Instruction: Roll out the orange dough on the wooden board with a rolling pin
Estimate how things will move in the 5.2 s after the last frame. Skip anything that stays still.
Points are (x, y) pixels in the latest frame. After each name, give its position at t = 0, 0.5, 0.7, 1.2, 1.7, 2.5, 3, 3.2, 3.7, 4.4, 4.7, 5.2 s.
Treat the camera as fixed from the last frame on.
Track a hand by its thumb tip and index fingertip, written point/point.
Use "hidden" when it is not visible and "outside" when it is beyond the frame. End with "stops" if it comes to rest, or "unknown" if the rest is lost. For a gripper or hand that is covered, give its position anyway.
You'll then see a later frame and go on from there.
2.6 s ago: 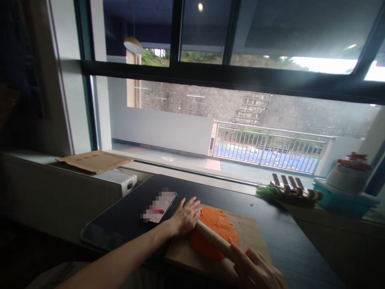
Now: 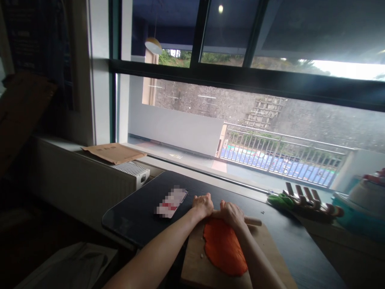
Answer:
wooden rolling pin: (229, 217) (229, 222) (228, 222) (230, 220) (231, 222) (231, 229) (230, 221) (229, 231) (230, 231) (231, 232) (230, 230) (231, 235)
left hand: (209, 201)/(210, 202) (211, 207)/(211, 209) (213, 210)/(213, 209) (218, 205)/(216, 206) (220, 211)/(218, 209) (222, 215)/(219, 210) (223, 208)/(220, 208) (221, 222)/(221, 213) (225, 207)/(220, 202) (225, 212)/(220, 204) (225, 207)/(218, 201) (225, 220)/(220, 212)

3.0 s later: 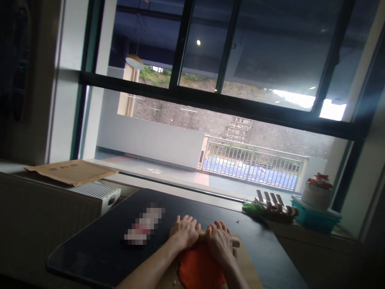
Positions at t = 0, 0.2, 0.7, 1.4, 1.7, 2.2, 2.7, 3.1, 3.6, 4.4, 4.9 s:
wooden rolling pin: (208, 238) (206, 249) (207, 249) (208, 250) (207, 247) (208, 253) (208, 249) stops
left hand: (200, 224)/(197, 225) (197, 241)/(198, 230) (202, 223)/(198, 219) (202, 229)/(197, 221) (202, 223)/(196, 218) (201, 237)/(197, 230) (201, 224)/(198, 220) (201, 230)/(198, 224) (201, 234)/(198, 230) (201, 234)/(198, 231) (201, 233)/(198, 233)
right hand: (211, 230)/(208, 232) (213, 249)/(209, 240) (219, 224)/(218, 225) (220, 229)/(218, 230) (220, 226)/(218, 226) (221, 236)/(218, 238) (218, 224)/(219, 224) (221, 232)/(218, 231) (222, 231)/(219, 235) stops

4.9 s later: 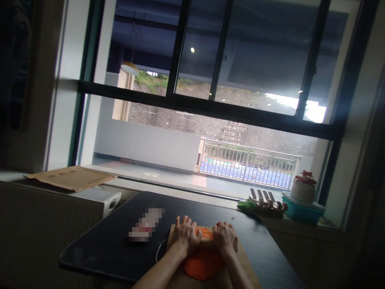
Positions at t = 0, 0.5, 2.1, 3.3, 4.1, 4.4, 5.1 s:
wooden rolling pin: (206, 243) (206, 240) (205, 234) stops
left hand: (199, 228)/(197, 229) (199, 223)/(197, 223) (199, 219)/(196, 221) (200, 223)/(196, 225) (197, 214)/(196, 219) (200, 220)/(196, 224) (197, 214)/(196, 219)
right hand: (218, 226)/(216, 229) (216, 222)/(217, 224) (212, 220)/(212, 227) (209, 224)/(209, 231) (211, 215)/(210, 225) (210, 219)/(210, 229) (211, 216)/(210, 225)

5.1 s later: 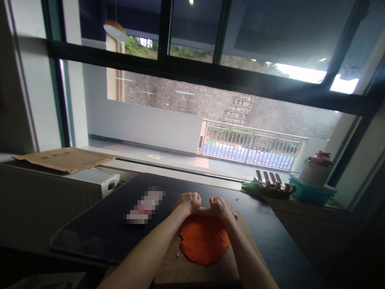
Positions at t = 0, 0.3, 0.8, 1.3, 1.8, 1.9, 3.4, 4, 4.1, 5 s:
wooden rolling pin: (206, 212) (206, 211) (206, 216) (206, 216) (204, 230) (203, 237) (204, 231) (199, 250) stops
left hand: (199, 196)/(197, 201) (199, 195)/(197, 201) (200, 205)/(196, 210) (199, 205)/(196, 208) (193, 232)/(196, 219) (190, 243)/(196, 227) (199, 208)/(194, 197) (187, 226)/(188, 213) stops
right hand: (213, 197)/(213, 206) (213, 198)/(212, 206) (212, 208)/(211, 214) unknown

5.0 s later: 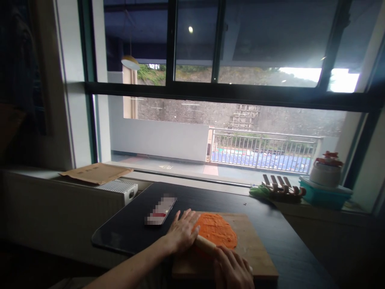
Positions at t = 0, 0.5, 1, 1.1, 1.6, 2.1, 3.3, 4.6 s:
wooden rolling pin: (210, 248) (213, 225) (215, 237) (215, 237) (213, 223) (215, 231) (218, 232) (220, 236)
left hand: (199, 226)/(200, 216) (203, 208)/(200, 201) (208, 224)/(206, 215) (209, 226)/(207, 218) (204, 209)/(201, 209) (209, 219)/(204, 211) (213, 217)/(207, 209) (213, 223)/(209, 214)

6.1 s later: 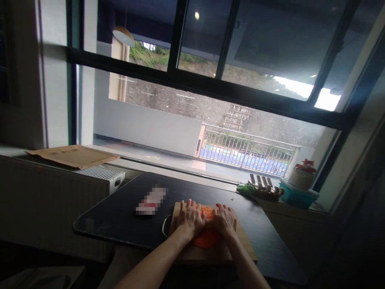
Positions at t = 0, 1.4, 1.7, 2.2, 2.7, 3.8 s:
wooden rolling pin: (209, 223) (205, 223) (206, 220) (204, 212) (204, 217) (203, 210)
left hand: (205, 212)/(201, 207) (201, 211)/(198, 209) (201, 206)/(198, 205) (199, 198)/(195, 197) (200, 206)/(197, 205) (198, 194)/(194, 192)
right hand: (217, 210)/(216, 207) (216, 213)/(215, 210) (216, 207)/(214, 205) (214, 198)/(213, 196) (214, 206)/(213, 207) (213, 193)/(214, 193)

